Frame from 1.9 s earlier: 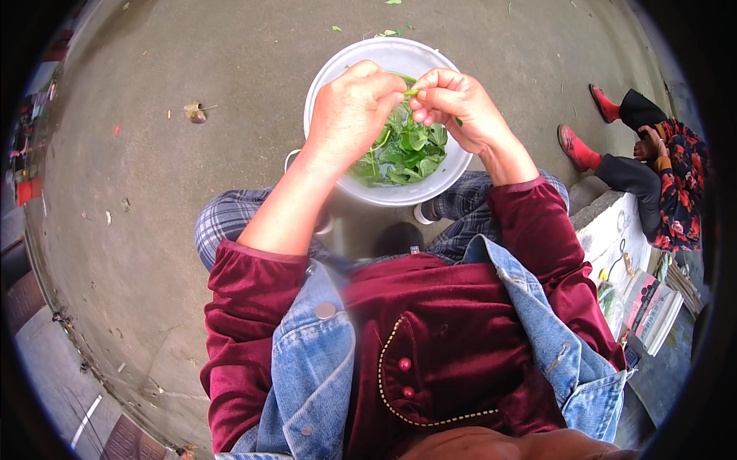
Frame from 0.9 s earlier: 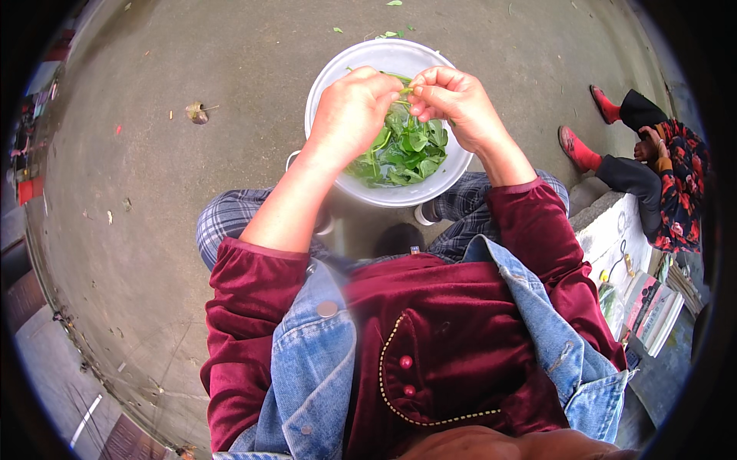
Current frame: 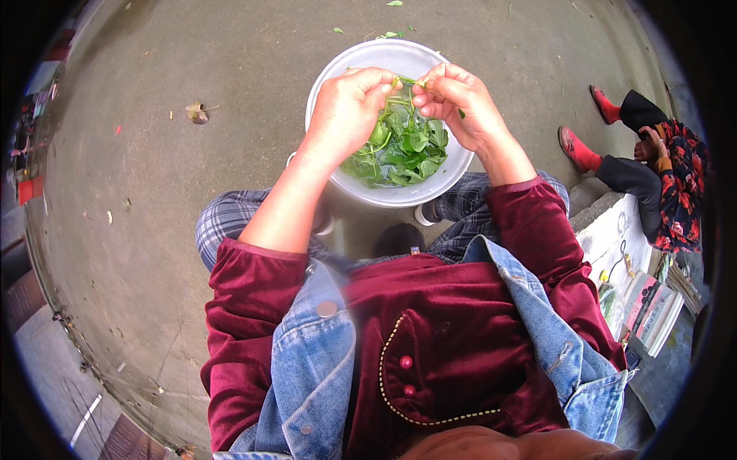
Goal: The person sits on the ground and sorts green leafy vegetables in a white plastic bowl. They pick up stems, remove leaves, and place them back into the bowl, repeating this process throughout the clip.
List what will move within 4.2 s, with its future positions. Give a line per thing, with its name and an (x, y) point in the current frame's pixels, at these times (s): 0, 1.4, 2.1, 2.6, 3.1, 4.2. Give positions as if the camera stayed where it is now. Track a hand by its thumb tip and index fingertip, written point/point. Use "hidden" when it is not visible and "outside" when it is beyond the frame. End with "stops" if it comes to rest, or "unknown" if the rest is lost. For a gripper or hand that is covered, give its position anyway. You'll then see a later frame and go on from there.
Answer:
short green vegetable stem: (398, 82) (410, 95) (400, 81) (403, 88) (404, 96) (409, 83)
left hand: (385, 87)/(393, 79) (398, 97)/(403, 88) (391, 90)/(397, 80) (398, 100)/(401, 92) (397, 106)/(398, 98) (398, 92)/(404, 73)
right hand: (427, 79)/(421, 82) (416, 89)/(412, 94) (431, 76)/(426, 82) (409, 91)/(406, 86) (409, 100)/(409, 97) (446, 68)/(446, 72)

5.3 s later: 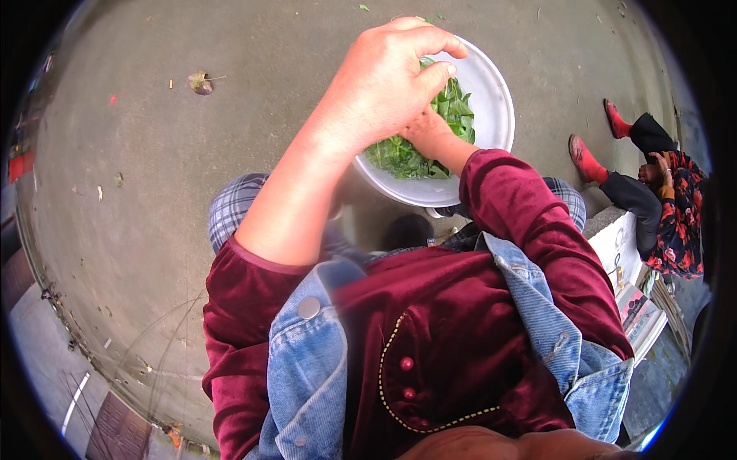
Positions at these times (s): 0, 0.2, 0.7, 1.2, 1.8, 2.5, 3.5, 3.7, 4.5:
short green vegetable stem: (458, 67) (455, 63) (453, 64) (452, 65) (464, 87) (456, 87) (449, 80) (438, 68) (453, 90)
pile of leafy greens: (421, 136) (423, 139) (424, 141) (420, 140) (464, 145) stops
left hand: (443, 68)/(458, 54) (443, 68)/(457, 53) (459, 69)/(469, 57) (446, 70)/(455, 56) (449, 96)/(451, 81) (438, 87)/(446, 76) (444, 86)/(443, 76) (439, 79)/(439, 70) (440, 94)/(445, 83)
right hand: (414, 137)/(398, 127) (448, 115)/(439, 105) (409, 117)/(403, 108) (393, 104)/(386, 99) (464, 94)/(460, 79) (468, 91)/(455, 89) (465, 90)/(461, 93) (472, 83)/(470, 85) (460, 91)/(456, 90)

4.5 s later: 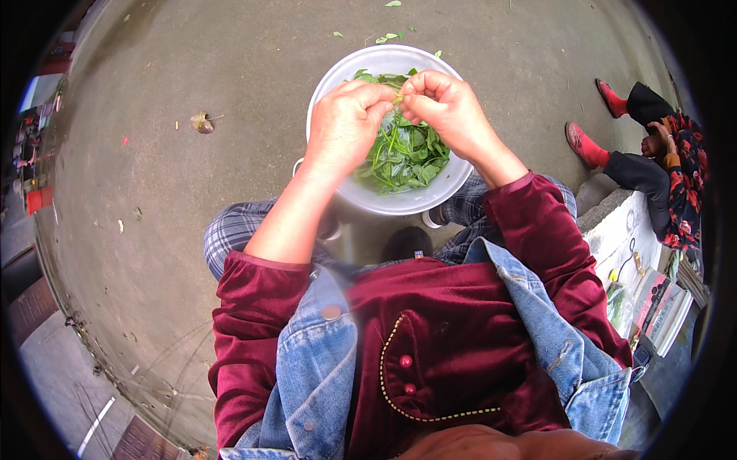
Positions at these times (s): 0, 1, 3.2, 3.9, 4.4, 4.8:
short green vegetable stem: (397, 99) (395, 94) (398, 91) (377, 79) (396, 86) (398, 93)
left hand: (386, 106)/(388, 94) (383, 98)/(386, 90) (388, 98)/(390, 93) (375, 83)/(379, 78) (392, 98)/(391, 90) (391, 101)/(393, 93)
right hand: (404, 99)/(400, 98) (407, 90)/(403, 91) (406, 87)/(401, 89) (428, 62)/(425, 66) (401, 91)/(398, 86) (402, 94)/(401, 92)

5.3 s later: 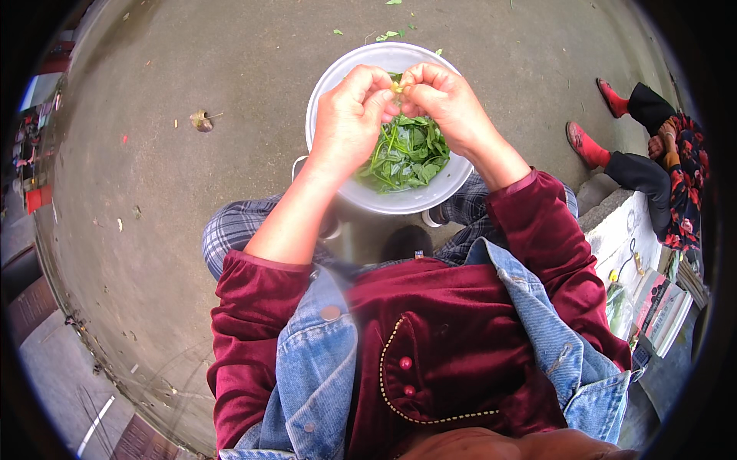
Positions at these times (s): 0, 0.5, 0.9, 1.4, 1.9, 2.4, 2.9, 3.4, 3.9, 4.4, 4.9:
long green vegetable stem: hidden hidden hidden hidden hidden hidden hidden hidden (387, 104) (393, 86) (398, 89)
pile of leafy greens: (405, 149) (405, 149) (405, 149) (412, 128) (405, 159) (389, 149) (407, 130) (402, 131) (397, 142) stops
left hand: (388, 92)/(388, 86) (382, 92)/(384, 78) (371, 77)/(374, 64) (348, 65)/(354, 53) (352, 72)/(362, 63) (350, 77)/(361, 64) (364, 77)/(371, 67) (359, 78)/(366, 66) (358, 74)/(362, 58) (386, 106)/(385, 99) (380, 106)/(379, 93)
right hand: (405, 88)/(403, 89) (516, 28)/(512, 27) (473, 36)/(470, 38) (361, 169)/(339, 162) (408, 133)/(398, 129) (431, 134)/(404, 117) (329, 151)/(330, 154) (335, 154)/(338, 155) (391, 135)/(387, 130) (398, 109)/(392, 101) (415, 84)/(411, 84)

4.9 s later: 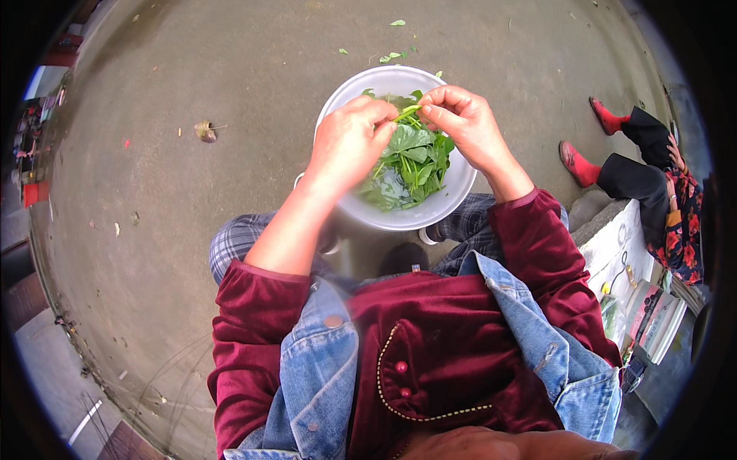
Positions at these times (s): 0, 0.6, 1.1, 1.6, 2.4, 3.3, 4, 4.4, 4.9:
long green vegetable stem: (407, 112) (404, 117) (408, 116) (407, 116) (387, 94) (407, 124) (412, 114) stops
left hand: (389, 127)/(389, 115) (386, 122)/(387, 109) (391, 123)/(392, 113) (392, 124)/(393, 114) (384, 107)/(389, 101) (396, 127)/(399, 117) (399, 118)/(402, 110) (399, 117)/(403, 108) (403, 117)/(403, 102)
right hand: (423, 107)/(419, 108) (421, 113)/(419, 113) (424, 108)/(417, 111) (418, 112)/(412, 116) (510, 60)/(505, 63) (422, 126)/(424, 125) (427, 114)/(415, 124) (422, 114)/(412, 122) (418, 112)/(412, 121)

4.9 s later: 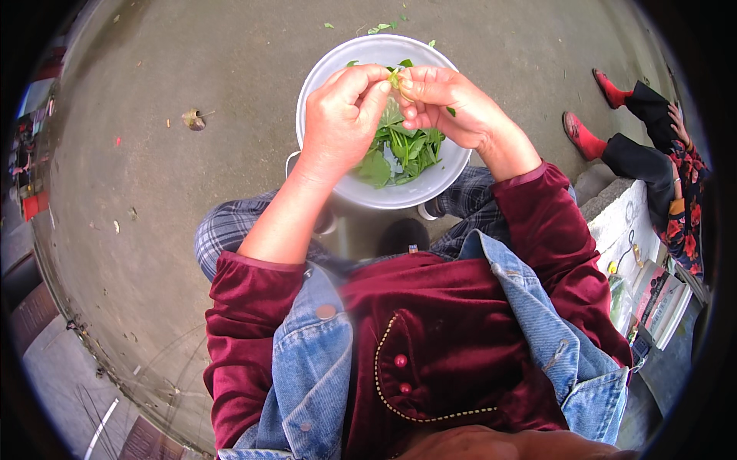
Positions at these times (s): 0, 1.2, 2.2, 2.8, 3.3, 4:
long green vegetable stem: (393, 78) (333, 27) (357, 69) (392, 62) (435, 56) (387, 57)
clear plastic bag of green stems: hidden (642, 339) (597, 307) (613, 296) (592, 308) hidden
left hand: (385, 87)/(384, 71) (336, 28)/(331, 17) (358, 68)/(359, 60) (392, 71)/(392, 59) (427, 72)/(426, 55) (374, 79)/(383, 53)
right hand: (402, 81)/(396, 91) (527, 97)/(521, 94) (608, 326)/(602, 328) (660, 306)/(659, 303) (614, 168)/(613, 158) (422, 151)/(422, 151)

